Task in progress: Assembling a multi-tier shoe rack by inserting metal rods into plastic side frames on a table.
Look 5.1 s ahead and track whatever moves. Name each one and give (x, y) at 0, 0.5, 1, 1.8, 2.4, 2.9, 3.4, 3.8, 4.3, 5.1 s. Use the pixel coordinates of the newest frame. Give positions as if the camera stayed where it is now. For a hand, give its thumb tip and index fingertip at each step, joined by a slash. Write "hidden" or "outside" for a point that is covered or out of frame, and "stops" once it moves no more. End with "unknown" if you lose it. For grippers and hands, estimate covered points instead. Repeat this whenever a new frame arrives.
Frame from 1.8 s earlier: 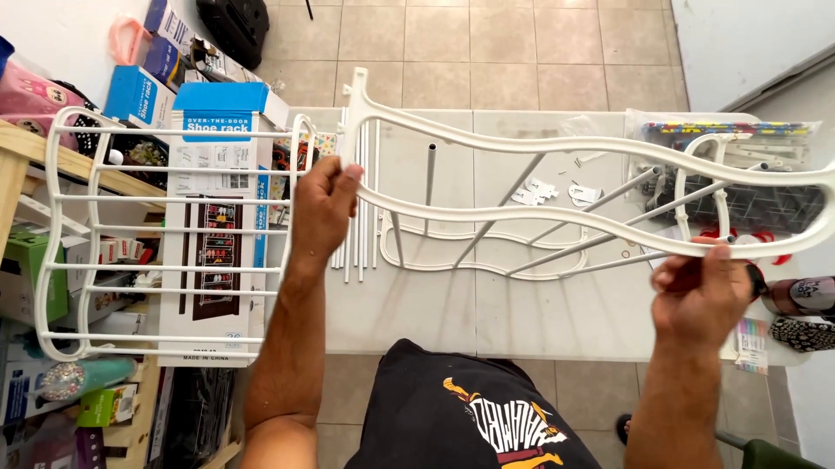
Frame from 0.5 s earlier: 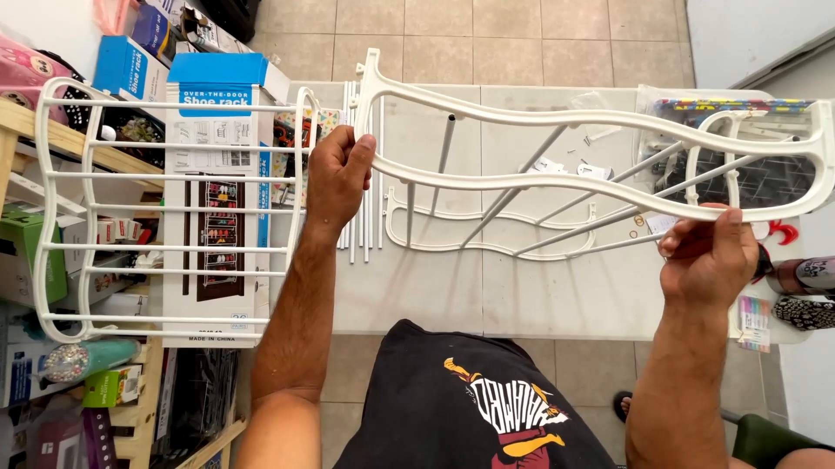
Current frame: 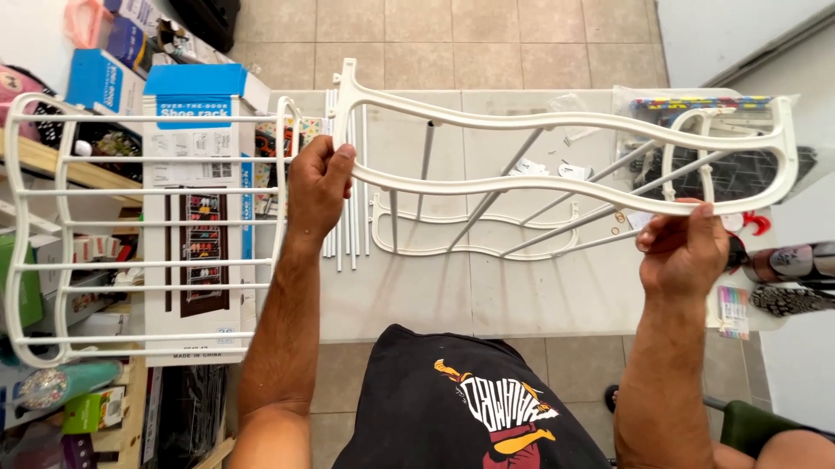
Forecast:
white wavy plastic side frame: (561, 180) (546, 175) (539, 179) (527, 174) (559, 169) (542, 172) (533, 174) (535, 180) (529, 182) (484, 165)
gray metal rod: (424, 169) (424, 169) (424, 169) (424, 169) (424, 169) (413, 192) (422, 193) (429, 196) (435, 195) (439, 162)
gray metal rod: (394, 219) (394, 219) (394, 219) (394, 219) (394, 219) hidden hidden hidden hidden (347, 249)
left hand: (348, 146)/(341, 171) (342, 144)/(339, 169) (341, 151)/(346, 164) (338, 148)/(342, 161) (346, 147)/(365, 155) (434, 130)/(452, 129) (436, 125)/(454, 134) (438, 126)/(450, 140) (443, 122)/(456, 129) (395, 197)/(408, 185)
right hand: (709, 203)/(679, 207) (704, 194)/(676, 199) (708, 207)/(681, 202) (778, 252)/(737, 241) (466, 141)/(452, 88) (443, 121)/(430, 106) (444, 124)/(440, 112) (451, 127)/(455, 119) (444, 126)/(451, 114) (388, 189)/(363, 165)

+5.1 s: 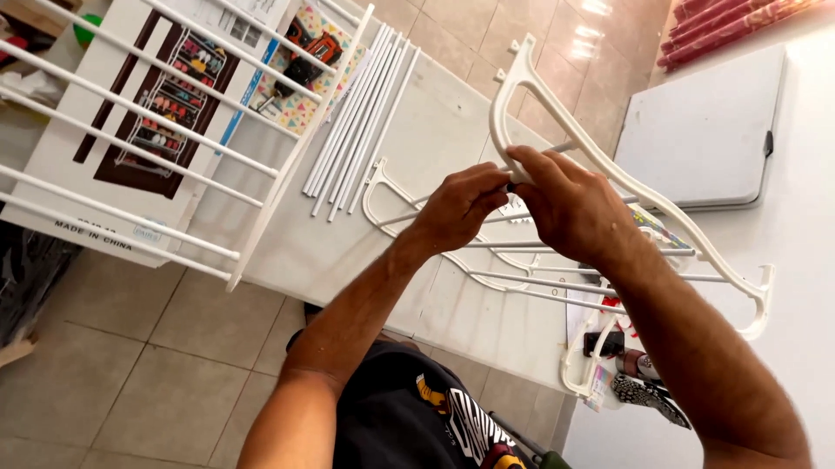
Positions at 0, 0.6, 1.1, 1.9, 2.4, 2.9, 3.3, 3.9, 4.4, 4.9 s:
white wavy plastic side frame: (624, 215) (620, 221) (622, 223) (625, 219) (630, 235) (617, 251) (619, 247) (612, 248) (606, 247) (623, 243)
gray metal rod: (411, 215) (412, 216) (411, 214) (412, 212) (476, 207) stops
gray metal rod: (534, 216) (534, 216) (534, 216) (534, 216) (534, 216) (563, 226) (565, 221) (566, 222) (562, 224) (574, 218)
gray metal rod: (502, 245) (502, 245) (502, 245) (502, 245) (502, 245) (502, 245) (502, 245) (502, 245) (502, 245) (485, 249)
left hand: (506, 194)/(518, 188) (509, 192)/(521, 190) (507, 190)/(516, 193) (513, 187)/(513, 195) (495, 212)/(499, 193) (637, 222)/(655, 202) (633, 216)/(633, 220) (643, 216)/(630, 225) (632, 219)/(627, 221) (600, 253)/(598, 251)
right hand: (519, 186)/(511, 149) (514, 193)/(517, 167) (514, 194)/(518, 174) (531, 195)/(509, 171) (680, 182)/(692, 144) (655, 211)/(653, 197) (657, 207)/(657, 195) (660, 202)/(655, 203) (654, 206)/(652, 200) (617, 246)/(612, 235)

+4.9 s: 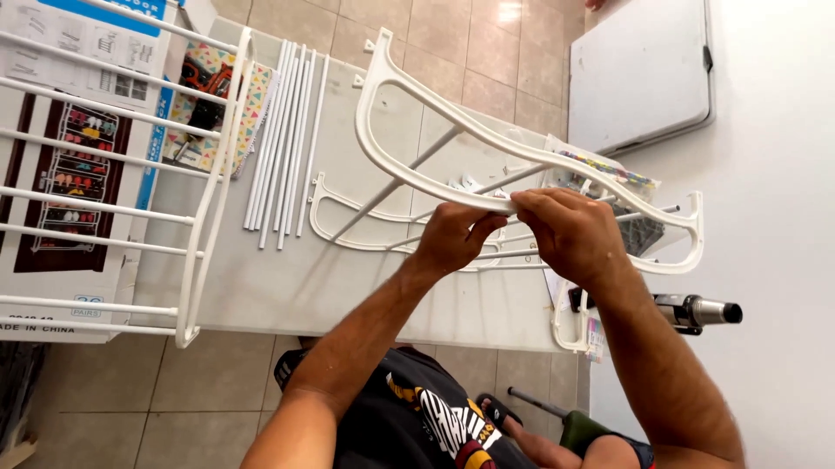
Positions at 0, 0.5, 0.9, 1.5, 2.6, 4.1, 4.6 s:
white wavy plastic side frame: (528, 202) (528, 200) (529, 199) (529, 195) (509, 212) (495, 206) (491, 210)
gray metal rod: (417, 238) (423, 236) (424, 235) (424, 235) (438, 230) stops
gray metal rod: (532, 212) (532, 212) (532, 212) (532, 212) (532, 212) (561, 224) (559, 226)
left hand: (506, 218)/(507, 216) (517, 210)/(504, 220) (515, 211)/(502, 220) (517, 208)/(505, 221) (505, 265)/(513, 255) (619, 204)/(610, 206) (619, 207)/(606, 214)
right hand: (518, 207)/(512, 198) (520, 206)/(512, 200) (522, 201)/(513, 197) (525, 201)/(516, 195) (640, 185)/(639, 165) (623, 197)/(627, 197) (618, 201)/(630, 201)

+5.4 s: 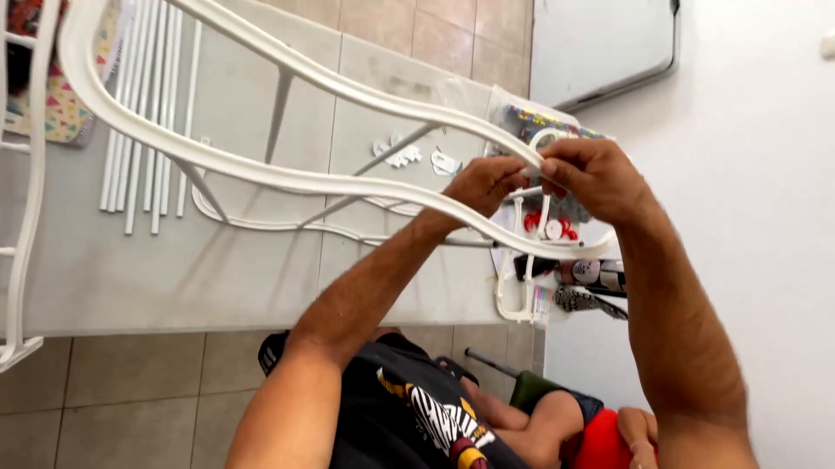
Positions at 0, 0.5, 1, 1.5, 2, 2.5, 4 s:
white wavy plastic side frame: (376, 186) (383, 199) (384, 195) (387, 188) (387, 200) (395, 190) (400, 195)
gray metal rod: (457, 242) (457, 242) (457, 242) (457, 242) (424, 244) stops
left hand: (533, 183)/(534, 190) (536, 183)/(528, 194) (528, 185)/(522, 200) (531, 183)/(522, 196) (478, 240)/(489, 229) (492, 255)/(485, 254) (488, 241)/(485, 246)
right hand: (541, 169)/(531, 173) (542, 172)/(535, 187) (537, 175)/(539, 189) (536, 170)/(550, 190) (521, 226)/(534, 211) (495, 251)/(491, 227) (499, 250)/(494, 230)

